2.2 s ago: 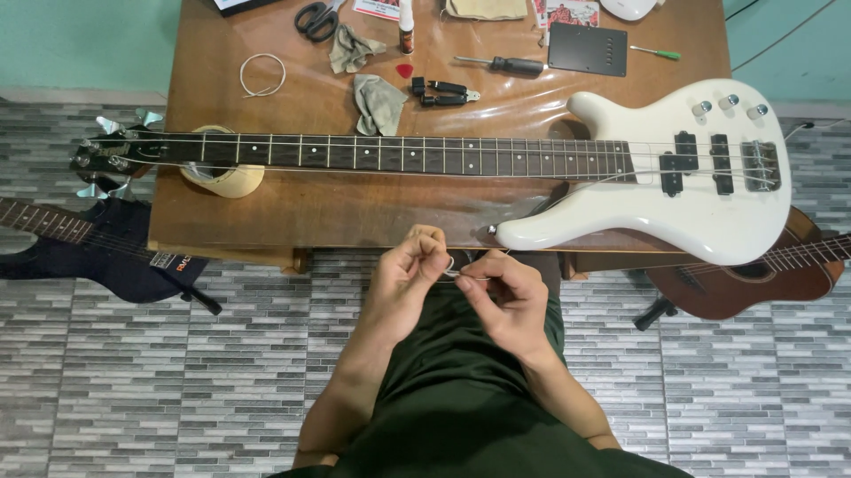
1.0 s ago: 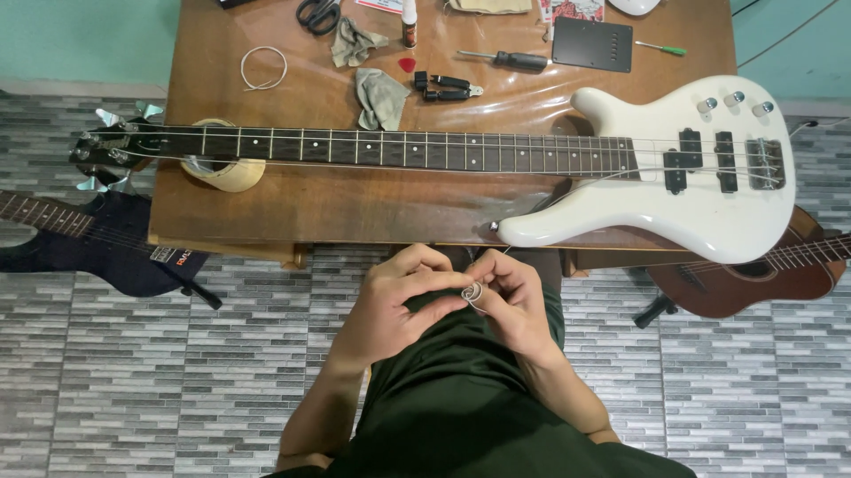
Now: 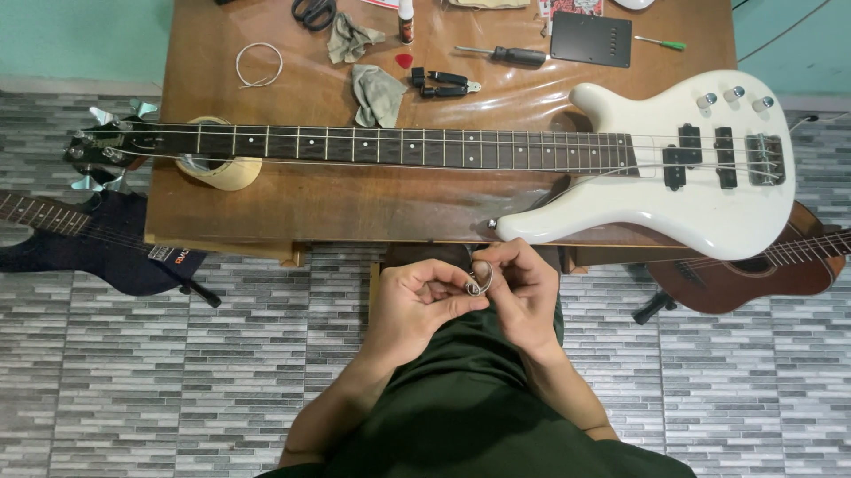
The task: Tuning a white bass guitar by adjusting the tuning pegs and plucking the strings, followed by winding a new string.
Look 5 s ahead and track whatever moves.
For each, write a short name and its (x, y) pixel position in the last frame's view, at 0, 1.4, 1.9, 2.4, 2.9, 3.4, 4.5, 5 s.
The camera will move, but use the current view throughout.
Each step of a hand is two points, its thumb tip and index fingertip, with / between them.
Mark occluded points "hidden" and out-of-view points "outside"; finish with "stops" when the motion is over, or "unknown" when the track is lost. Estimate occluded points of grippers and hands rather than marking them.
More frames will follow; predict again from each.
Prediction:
silver bass string with curled end: (480, 279) (477, 230) (482, 213) (461, 228) (476, 261) (449, 246) (469, 268) (462, 271)
left hand: (483, 303)/(472, 289) (470, 267)/(460, 270) (432, 245)/(442, 247) (463, 280)/(458, 268) (474, 306)/(474, 300) (442, 263)/(441, 259) (455, 321)/(456, 322) (478, 335)/(473, 348)
right hand: (480, 263)/(476, 259) (494, 265)/(490, 263) (494, 259)/(480, 264) (484, 257)/(480, 255) (515, 243)/(513, 242) (469, 282)/(449, 260) (458, 334)/(456, 322) (517, 293)/(531, 322)

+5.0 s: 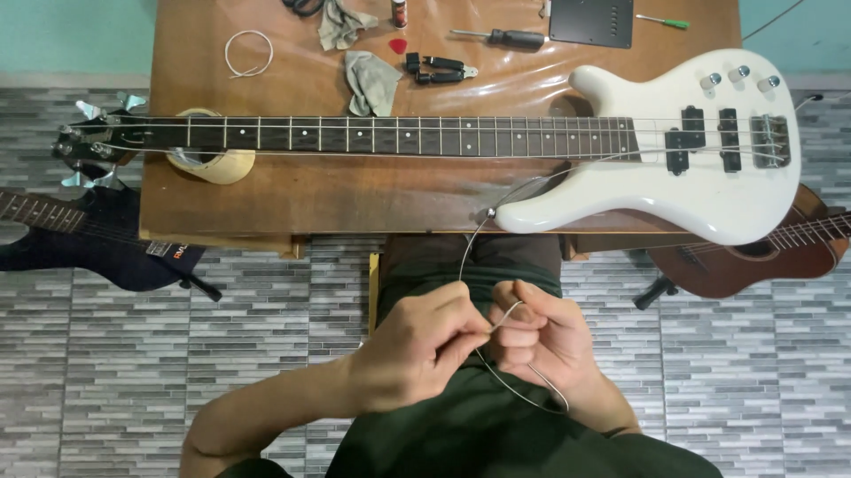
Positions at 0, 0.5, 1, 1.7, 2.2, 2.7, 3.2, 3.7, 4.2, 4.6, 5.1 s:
silver bass string with curled end: (463, 266) (467, 255) (472, 254) (465, 271) (471, 255) (501, 255) (488, 243) (425, 254) (426, 258) (433, 256) (416, 209)
left hand: (480, 330)/(475, 343) (487, 292)/(484, 296) (486, 296)/(476, 302) (490, 344)/(492, 332) (504, 319)/(512, 318) (501, 339)/(501, 340) (513, 290)/(511, 290) (512, 309)/(525, 326) (506, 283)/(487, 319) (514, 278)/(502, 306) (520, 272)/(498, 309)
right hand: (518, 287)/(533, 315) (501, 290)/(504, 288) (493, 300)/(491, 299) (517, 344)/(520, 333) (530, 318)/(517, 312) (515, 349)/(481, 320) (520, 287)/(510, 281) (565, 329)/(552, 321) (536, 337)/(541, 301) (540, 314)/(538, 305) (546, 306)/(537, 296)

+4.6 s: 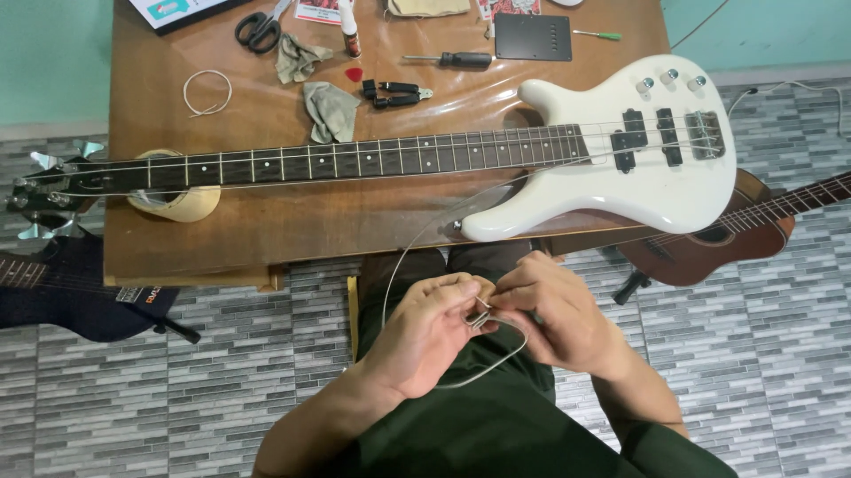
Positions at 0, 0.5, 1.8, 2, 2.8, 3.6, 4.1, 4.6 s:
silver bass string with curled end: (395, 271) (375, 227) (331, 230) (337, 226) (308, 229) (406, 280) (387, 268) (344, 256)
left hand: (475, 284)/(466, 312) (481, 278)/(464, 316) (475, 279)/(469, 320) (477, 289)/(464, 324) (504, 347)/(476, 361) (502, 296)/(491, 329) (519, 359)/(492, 373) (498, 320)/(463, 371)
right hand: (501, 316)/(500, 308) (508, 308)/(499, 300) (493, 307)/(489, 302) (496, 301)/(509, 297) (515, 322)/(523, 329) (522, 319)/(527, 313) (530, 347)/(533, 333) (523, 333)/(518, 315)

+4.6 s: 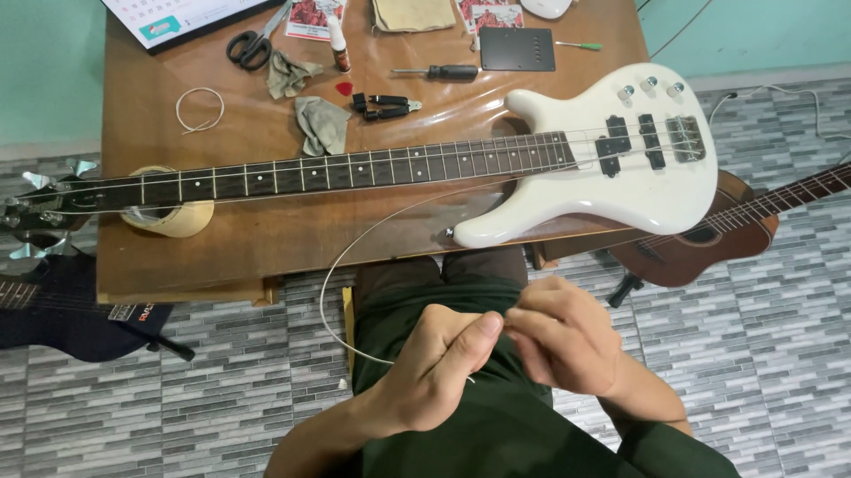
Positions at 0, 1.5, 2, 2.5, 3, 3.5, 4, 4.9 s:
silver bass string with curled end: (339, 260) (350, 263) (366, 246) (325, 238) (397, 253) (344, 250) (352, 251) (402, 238)
left hand: (492, 318)/(459, 370) (489, 327)/(462, 356) (482, 327)/(451, 357) (476, 364)/(431, 367) (476, 287)/(475, 318) (475, 286)/(460, 318) (479, 284)/(461, 311) (448, 277)/(459, 312)
right hand: (518, 331)/(512, 313) (499, 329)/(503, 334) (511, 329)/(519, 348) (490, 357)/(532, 350) (501, 309)/(501, 333) (492, 298)/(508, 300) (491, 286)/(520, 298) (470, 286)/(487, 269)

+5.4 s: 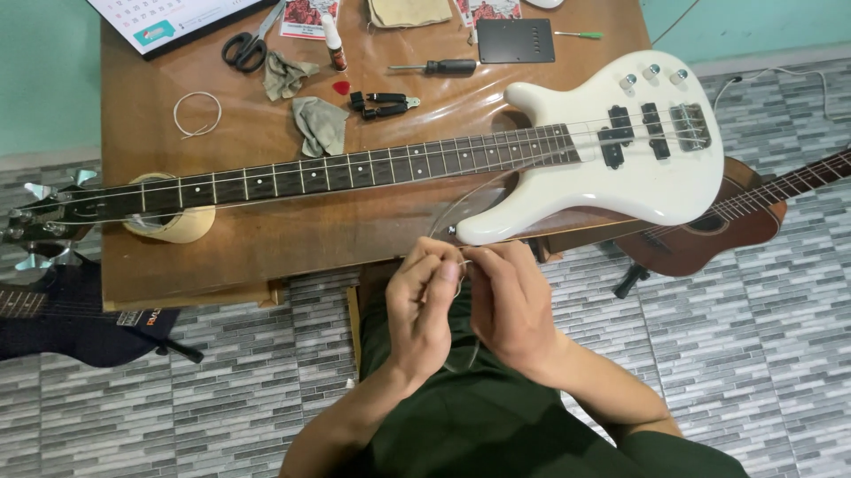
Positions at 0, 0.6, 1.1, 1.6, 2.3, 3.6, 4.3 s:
silver bass string with curled end: (441, 219) (324, 250) (333, 257) (322, 252) (333, 252) (356, 244) (391, 244)
left hand: (454, 264)/(451, 305) (464, 247)/(437, 308) (462, 247)/(441, 307) (476, 279)/(433, 320) (460, 277)/(444, 315) (473, 272)/(440, 308) (514, 300)/(510, 317)
right hand: (478, 261)/(466, 249) (501, 288)/(476, 271) (473, 280)/(462, 274) (483, 310)/(482, 313) (486, 287)/(478, 281) (506, 295)/(501, 285) (533, 318)/(529, 335)

